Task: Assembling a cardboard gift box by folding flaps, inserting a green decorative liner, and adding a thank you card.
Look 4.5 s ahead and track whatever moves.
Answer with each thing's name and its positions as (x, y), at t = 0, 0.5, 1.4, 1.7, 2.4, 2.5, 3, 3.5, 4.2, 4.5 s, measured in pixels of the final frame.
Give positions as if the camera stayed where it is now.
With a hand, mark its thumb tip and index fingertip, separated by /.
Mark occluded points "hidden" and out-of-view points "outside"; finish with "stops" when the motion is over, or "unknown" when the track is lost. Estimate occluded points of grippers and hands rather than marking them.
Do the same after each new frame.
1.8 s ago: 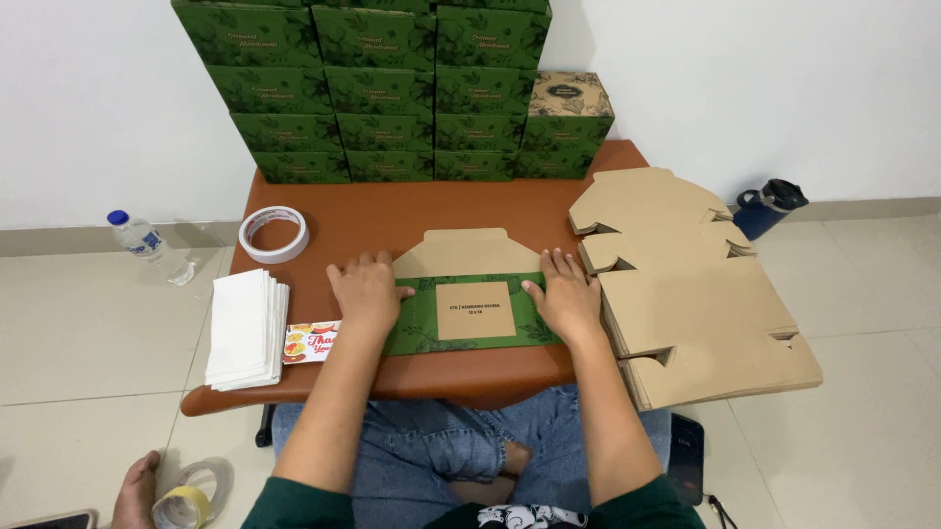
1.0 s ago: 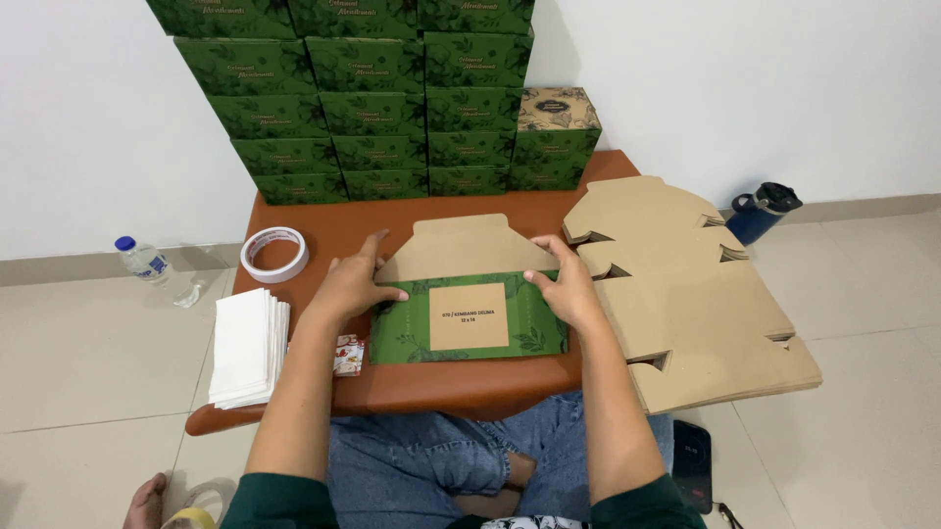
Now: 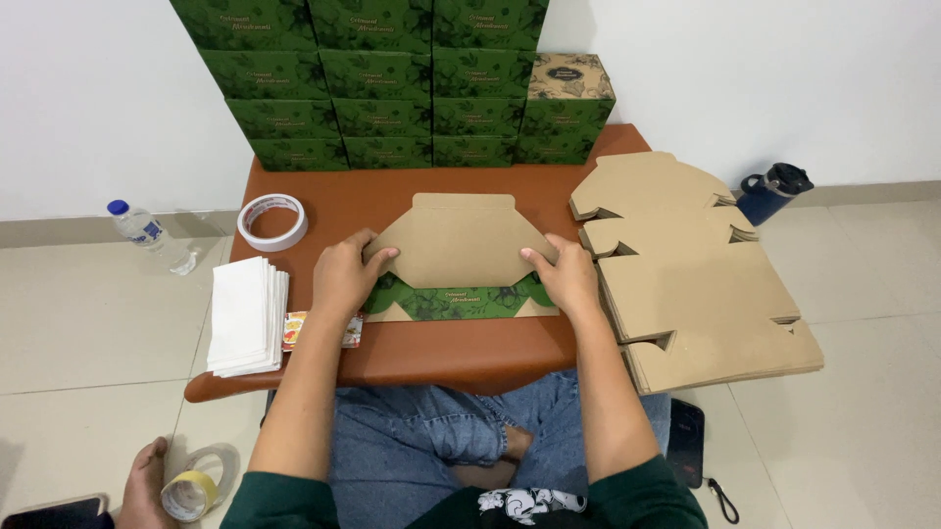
green and brown cardboard gift box: (462, 267) (452, 270) (457, 271) (460, 269) (475, 249) (476, 251) (474, 249) (488, 255) stops
left hand: (393, 254)/(379, 249) (392, 257)/(381, 243) (374, 251)/(371, 233) (417, 275)/(384, 236) (454, 243)/(438, 187) (457, 244)/(449, 191) (459, 231)/(448, 204) (430, 212)/(420, 180) (448, 227)/(456, 210) (444, 225)/(446, 201)
right hand: (528, 255)/(535, 247) (496, 259)/(504, 234) (484, 262)/(498, 231) (495, 248)/(511, 212) (500, 222)/(496, 194) (502, 221)/(498, 198) (493, 225)/(479, 200) (447, 244)/(432, 214) (524, 234)/(523, 209) (542, 219)/(551, 217)

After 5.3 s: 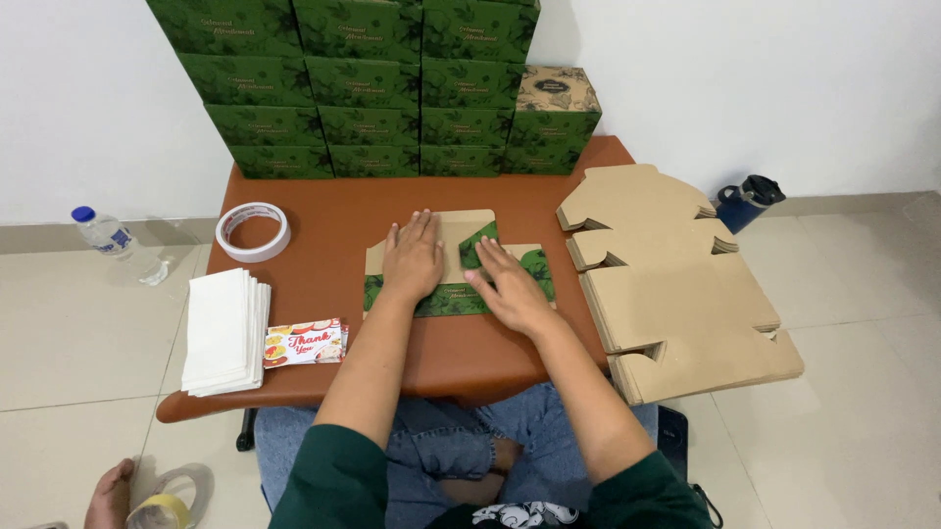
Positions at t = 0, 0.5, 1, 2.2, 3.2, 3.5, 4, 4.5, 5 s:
green and brown cardboard gift box: (459, 269) (451, 267) (449, 265) (452, 271) (434, 255) (417, 261) (412, 277) (423, 276) (411, 274)
left hand: (438, 242)/(434, 218) (433, 241)/(426, 216) (392, 244)/(376, 230) (447, 223)/(428, 196) (356, 186)/(348, 183) (301, 220)/(293, 217) (292, 282)/(285, 283) (287, 251)/(263, 226) (499, 312)/(513, 292)
right hand: (467, 273)/(477, 248) (456, 239)/(471, 210) (456, 233)/(470, 208) (472, 238)/(470, 210) (455, 322)/(465, 295) (480, 279)/(493, 272) (477, 285)/(483, 249) (533, 285)/(537, 264) (524, 356)/(539, 319)

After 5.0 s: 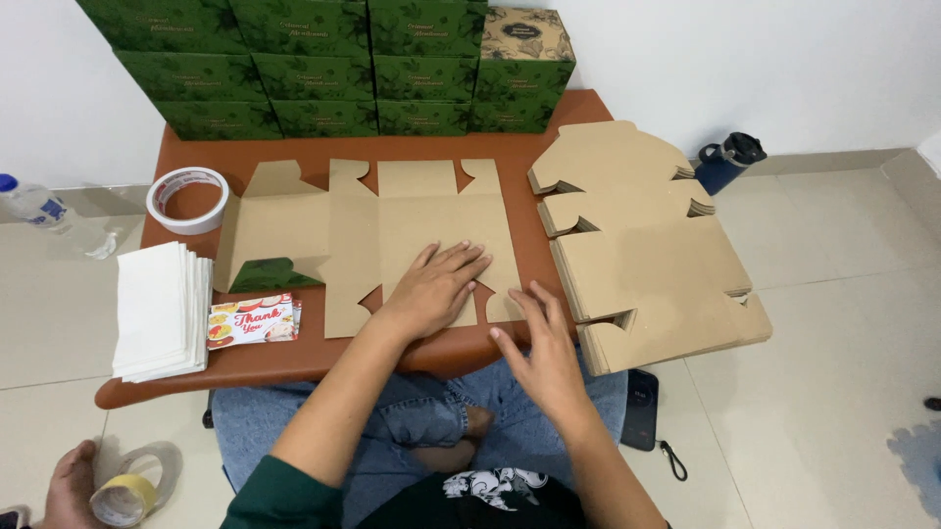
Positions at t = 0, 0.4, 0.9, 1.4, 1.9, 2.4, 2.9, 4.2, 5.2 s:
green and brown cardboard gift box: (376, 242) (379, 239) (378, 239) (374, 236) (377, 238) (376, 237) (374, 226) (364, 230) (366, 224)
left hand: (471, 283)/(487, 262) (474, 282)/(496, 265) (469, 284)/(482, 243) (464, 286)/(487, 253) (462, 289)/(487, 255) (454, 260)/(485, 251) (412, 178)/(453, 196) (384, 354)/(349, 307) (408, 315)/(365, 276)
right hand: (494, 329)/(512, 291) (502, 324)/(524, 293) (504, 306)/(533, 256) (491, 302)/(508, 265) (486, 300)/(488, 268) (506, 320)/(481, 303) (477, 313)/(476, 259) (405, 311)/(397, 271) (406, 309)/(383, 278)

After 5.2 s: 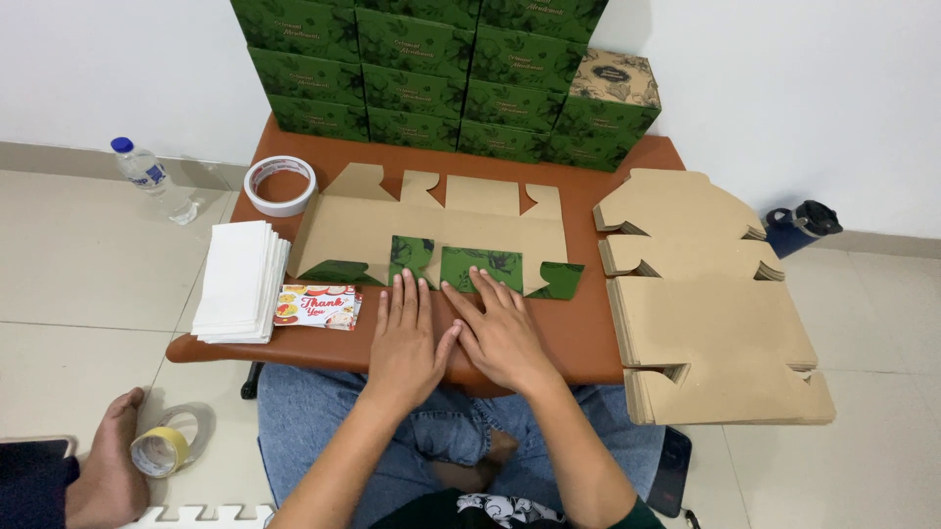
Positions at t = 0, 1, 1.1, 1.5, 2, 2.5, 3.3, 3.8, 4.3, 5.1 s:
green and brown cardboard gift box: (435, 235) (437, 239) (438, 241) (460, 266) (476, 270) (479, 267) (475, 261) (467, 261) (462, 257) (452, 257)
left hand: (459, 329)/(423, 284) (334, 287)/(326, 264) (327, 280)/(326, 269) (341, 216)/(344, 211) (361, 231)/(323, 184) (510, 342)/(472, 271) (495, 337)/(484, 289) (505, 346)/(481, 291) stops
right hand: (459, 324)/(442, 289) (566, 305)/(589, 270) (566, 310)/(578, 279) (541, 371)/(555, 338) (479, 405)/(513, 345) (566, 379)/(582, 352) (520, 397)/(524, 357) (515, 354)/(516, 317) (532, 341)/(541, 314) (503, 307)/(492, 281)

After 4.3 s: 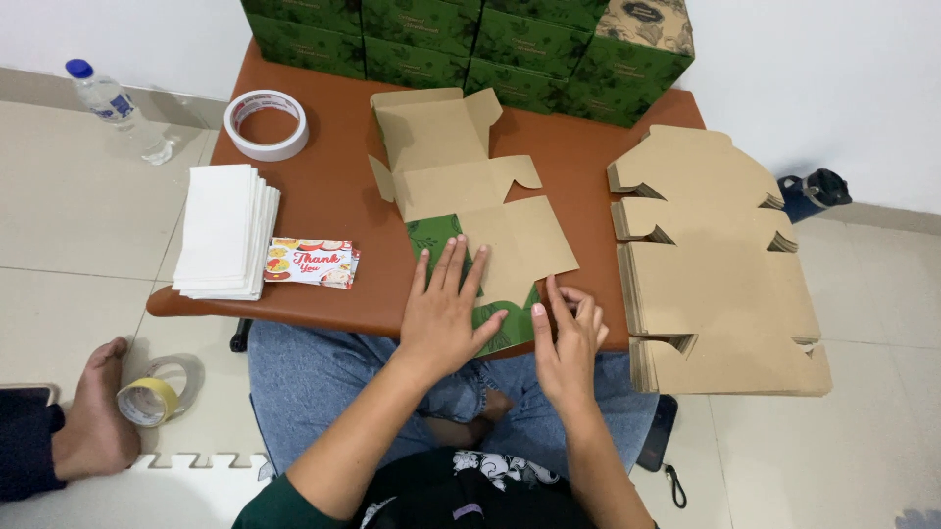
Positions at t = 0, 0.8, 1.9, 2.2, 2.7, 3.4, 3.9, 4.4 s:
green and brown cardboard gift box: (463, 213) (453, 212) (451, 215) (453, 215) (450, 215) (458, 220) (470, 222) (481, 221)
left hand: (507, 311)/(484, 248) (503, 311)/(482, 252) (506, 311)/(481, 256) (507, 310)/(483, 255) (502, 312)/(480, 257) (496, 301)/(478, 250) (466, 259)/(481, 236) (507, 264)/(510, 246)
right hand: (536, 306)/(545, 278) (506, 269)/(496, 240) (480, 223)/(484, 188) (469, 198)/(474, 166) (485, 262)/(494, 223) (505, 353)/(495, 342) (607, 318)/(595, 292) (566, 340)/(575, 337)

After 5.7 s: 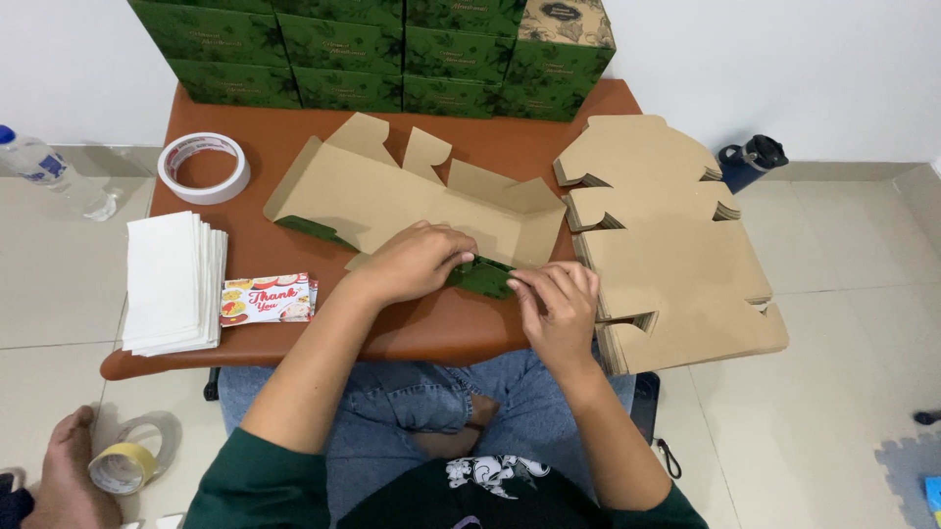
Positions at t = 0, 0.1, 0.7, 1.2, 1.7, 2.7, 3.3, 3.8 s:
green and brown cardboard gift box: (423, 209) (425, 208) (420, 210) (419, 211) (437, 217) (440, 234) stops
left hand: (466, 253)/(465, 265) (465, 253)/(466, 267) (460, 259)/(462, 276) (460, 263)/(470, 278) (442, 285)/(456, 295) (477, 333)/(482, 322) (456, 341)/(455, 341) (458, 318)/(461, 314)
right hand: (511, 276)/(512, 273) (515, 273)/(516, 272) (507, 279)/(509, 280) (496, 277)/(497, 287) (558, 285)/(529, 270) (539, 298)/(512, 282) (489, 294)/(486, 285) (484, 291)/(481, 285)

